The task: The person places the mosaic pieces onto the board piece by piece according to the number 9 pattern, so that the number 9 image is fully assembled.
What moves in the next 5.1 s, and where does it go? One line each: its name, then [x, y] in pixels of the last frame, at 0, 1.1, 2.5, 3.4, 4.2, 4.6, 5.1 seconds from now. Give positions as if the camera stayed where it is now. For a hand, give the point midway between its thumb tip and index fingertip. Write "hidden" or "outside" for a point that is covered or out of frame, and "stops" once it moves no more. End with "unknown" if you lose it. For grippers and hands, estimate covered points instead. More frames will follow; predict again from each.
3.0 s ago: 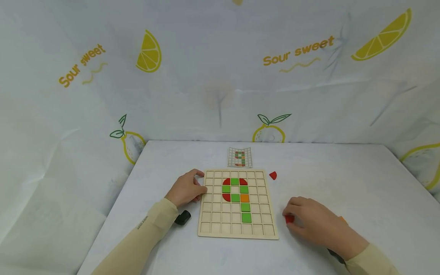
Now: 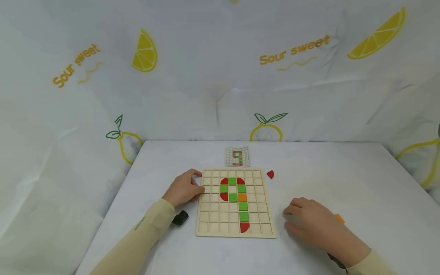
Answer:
orange square mosaic piece: [340, 218] [341, 218] [293, 200] [240, 217] [234, 226] stops
right hand: [291, 224] [347, 223] [298, 206] [247, 220] [239, 229] stops

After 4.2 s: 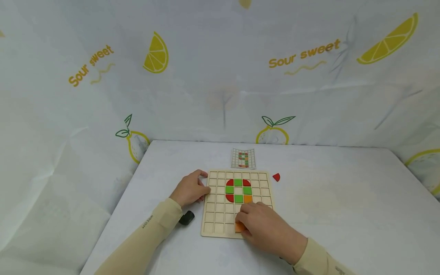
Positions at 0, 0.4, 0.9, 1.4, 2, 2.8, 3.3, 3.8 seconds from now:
right hand: [245, 231] [245, 231] [245, 231] [246, 231] [245, 232] [260, 199] [276, 181] [281, 181]

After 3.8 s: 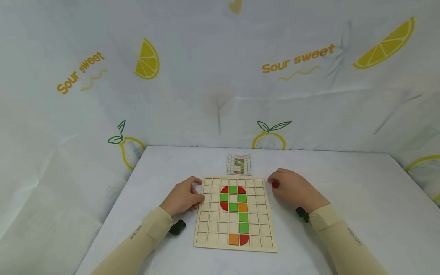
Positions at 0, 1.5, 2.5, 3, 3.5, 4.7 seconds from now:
red quarter-circle mosaic piece: [275, 184] [275, 186] [243, 201] [221, 226] [218, 235] hidden
right hand: [277, 187] [283, 189] [252, 206] [232, 229] [229, 238] unknown

